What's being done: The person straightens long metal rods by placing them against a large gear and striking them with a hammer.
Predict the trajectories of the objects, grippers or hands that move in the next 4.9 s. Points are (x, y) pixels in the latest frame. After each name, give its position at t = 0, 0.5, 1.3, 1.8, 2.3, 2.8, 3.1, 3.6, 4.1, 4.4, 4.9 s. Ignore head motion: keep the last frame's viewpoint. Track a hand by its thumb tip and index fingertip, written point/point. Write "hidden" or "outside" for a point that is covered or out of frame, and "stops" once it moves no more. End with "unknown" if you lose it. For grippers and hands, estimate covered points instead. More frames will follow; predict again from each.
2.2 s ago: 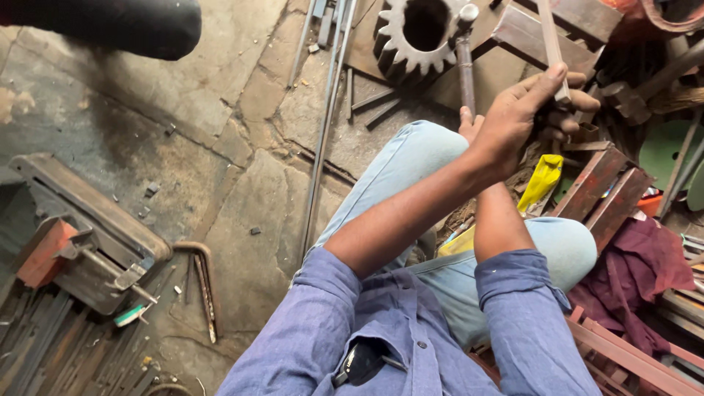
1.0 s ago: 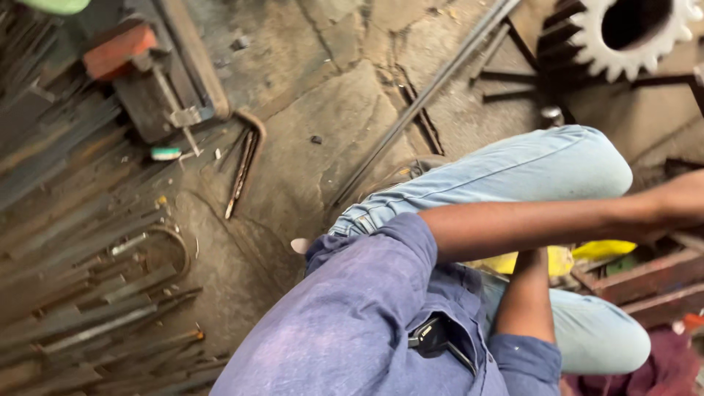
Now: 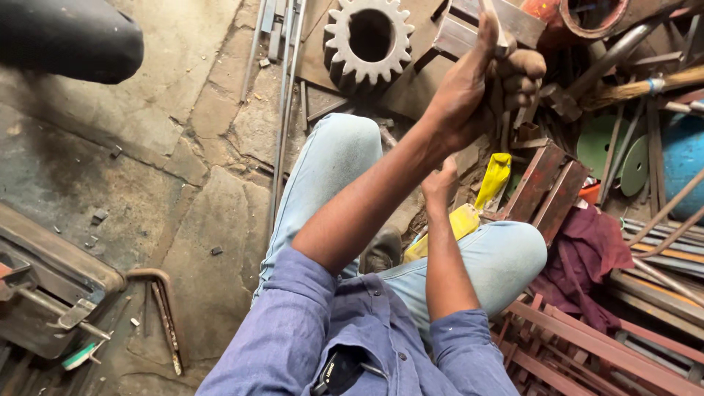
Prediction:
metal-handled hammer: (389, 137) (387, 126) (398, 125) (414, 60) (410, 106) (408, 86) (408, 83) (407, 114) (431, 49) (410, 20) (398, 33)
long square metal rod: (486, 9) (499, 3) (362, 57) (342, 67) (344, 88) (430, 41) (457, 33) (340, 75) (323, 101) (311, 107) (308, 119)
left hand: (481, 25)/(517, 61) (491, 14)/(541, 44) (346, 105)/(341, 114) (313, 124)/(312, 134) (304, 157)/(300, 172) (425, 83)/(446, 101) (461, 62)/(488, 82) (341, 94)/(340, 110) (261, 197)/(260, 199) (245, 214)/(245, 217) (247, 219)/(243, 239)
right hand: (422, 158)/(435, 155) (406, 175)/(421, 174) (395, 178)/(390, 181) (405, 98)/(409, 88) (405, 141)/(412, 143) (408, 148)/(408, 145) (404, 150)/(407, 142) (408, 159)/(407, 162) (435, 93)/(418, 106) (421, 64)/(409, 89) (407, 55)/(403, 84)

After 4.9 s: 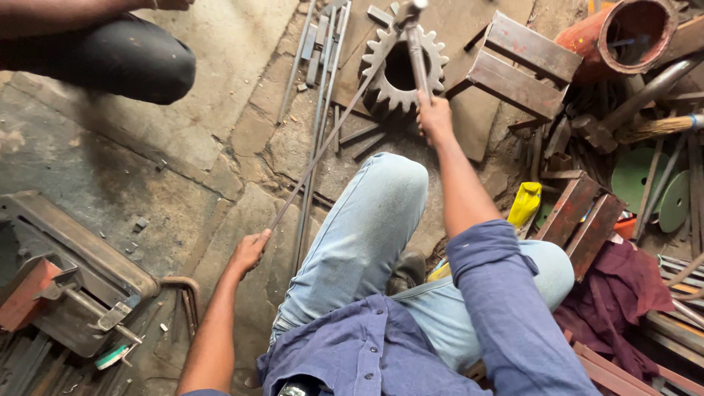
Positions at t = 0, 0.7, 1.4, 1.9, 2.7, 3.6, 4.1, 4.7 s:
metal-handled hammer: (419, 61) (423, 124) (436, 127) (510, 24) (449, 153) (441, 178) (446, 173) (447, 171)
long square metal rod: (330, 137) (342, 131) (336, 138) (321, 152) (309, 161) (244, 106) stops
long square metal rod: (321, 137) (321, 137) (321, 137) (321, 137) (321, 137) (321, 137) (322, 120) (358, 125)
left hand: (267, 232)/(263, 251) (279, 218)/(266, 213) (356, 118)/(349, 119) (351, 116)/(340, 131) (312, 167)/(300, 168) (308, 169)/(292, 161) (306, 193)/(295, 181) (285, 191)/(285, 192)
right hand: (427, 81)/(422, 109) (424, 148)/(415, 157) (436, 137)/(434, 141) (505, 29)/(498, 42) (444, 162)/(440, 166) (441, 200)/(436, 179) (451, 178)/(452, 168) (445, 179)/(451, 170)

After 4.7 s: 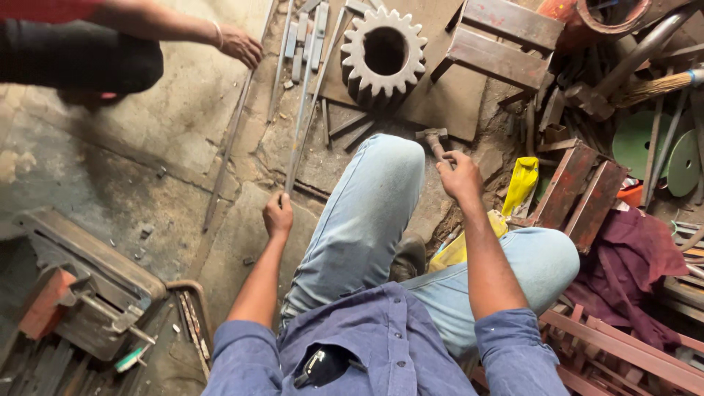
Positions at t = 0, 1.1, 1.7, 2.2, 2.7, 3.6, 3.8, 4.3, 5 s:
metal-handled hammer: (440, 156) hidden hidden (436, 150) (441, 127) (419, 116) (418, 116) stops
long square metal rod: (312, 105) (449, 46) (447, 37) (377, 78) (351, 82) (343, 99) (354, 96) (404, 85) (394, 87)
left hand: (284, 192)/(285, 193) (447, 85)/(481, 72) (443, 58)/(482, 91) (375, 85)/(385, 103) (308, 159)/(310, 170) (297, 190)/(299, 199) (341, 154)/(347, 158) (402, 174)/(424, 137) (385, 157)/(407, 130)
right hand: (439, 164)/(445, 155) (443, 160)/(454, 157) (439, 159)/(451, 155) (440, 186)/(448, 170) (436, 166)/(433, 167) (420, 145)/(423, 146) (422, 145)/(422, 151) (416, 155)/(419, 150) (417, 145)/(416, 149)

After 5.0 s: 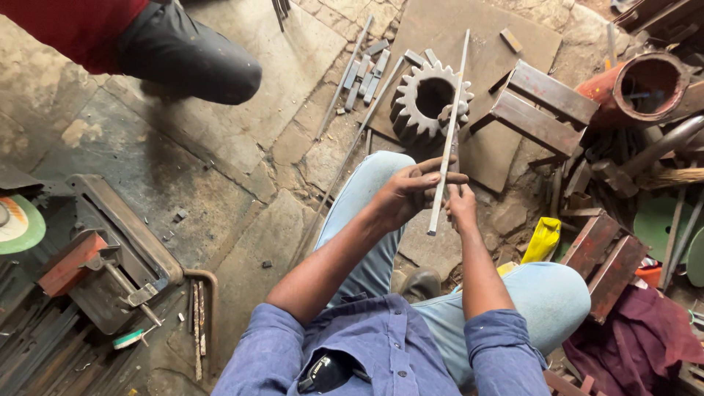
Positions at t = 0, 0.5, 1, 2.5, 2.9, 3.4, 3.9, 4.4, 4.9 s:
metal-handled hammer: (453, 152) (452, 156) (450, 147) (458, 155) (487, 98) (456, 145) (448, 151) (448, 140) (449, 135)
long square metal rod: (453, 119) (454, 118) (467, 103) (388, 123) (380, 127) (384, 122) (425, 95) (489, 75) (492, 68)
left hand: (435, 176)/(455, 158) (436, 178)/(453, 160) (460, 182)/(481, 161) (328, 180)/(320, 185) (300, 213)/(296, 215) (304, 222)/(302, 225) (397, 138)/(409, 157) (501, 112)/(503, 146) (500, 116)/(525, 120)
right hand: (451, 182)/(448, 185) (450, 181)/(446, 185) (448, 186)/(445, 185) (463, 180)/(450, 199) (477, 147)/(463, 153) (457, 172)/(459, 180) (451, 181)/(455, 193) (445, 193)/(453, 192) (447, 194)/(455, 191)

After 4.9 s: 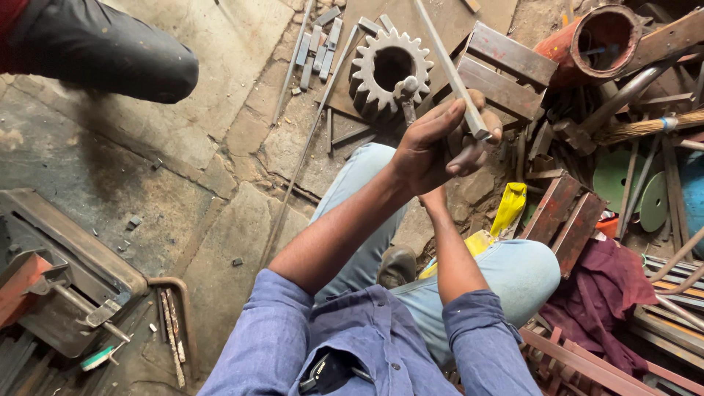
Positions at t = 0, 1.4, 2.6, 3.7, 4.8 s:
metal-handled hammer: (409, 113) (413, 85) (422, 131) (415, 119) (409, 93)
long square metal rod: (440, 49) (383, 73) (410, 59) (452, 31) (356, 98)
left hand: (454, 102)/(480, 104) (347, 147)/(342, 148) (387, 145)/(404, 150) (463, 62)/(477, 101) (301, 179)/(297, 183)
right hand: (414, 174)/(422, 170) (426, 120)/(427, 137) (422, 159)/(427, 170) (426, 163)/(419, 159) (411, 125)/(416, 139)

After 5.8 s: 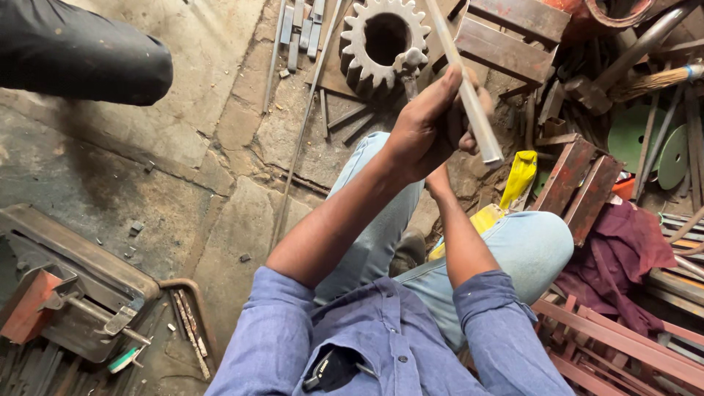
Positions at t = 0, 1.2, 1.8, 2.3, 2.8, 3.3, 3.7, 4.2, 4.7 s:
metal-handled hammer: (411, 90) (423, 102) (397, 63) (404, 106) (401, 88) (403, 92) (403, 89) (427, 75) (389, 59)
long square metal rod: (445, 38) (352, 70) (336, 93) (338, 93) (428, 51) (441, 38) (435, 37) (340, 88) (342, 79)
left hand: (448, 69)/(475, 86) (315, 148)/(310, 163) (288, 204)/(281, 207) (324, 151)/(323, 162) (432, 91)/(458, 92) (443, 59)/(469, 82) (436, 55)/(463, 72) (329, 130)/(325, 145) (311, 157)/(306, 163)
right hand: (418, 152)/(422, 145) (426, 135)/(420, 155) (407, 99)/(410, 120) (409, 151)/(412, 153) (411, 152)/(419, 141) (413, 151)/(422, 138) (413, 153)/(415, 145) (428, 124)/(420, 141) (402, 97)/(403, 119)

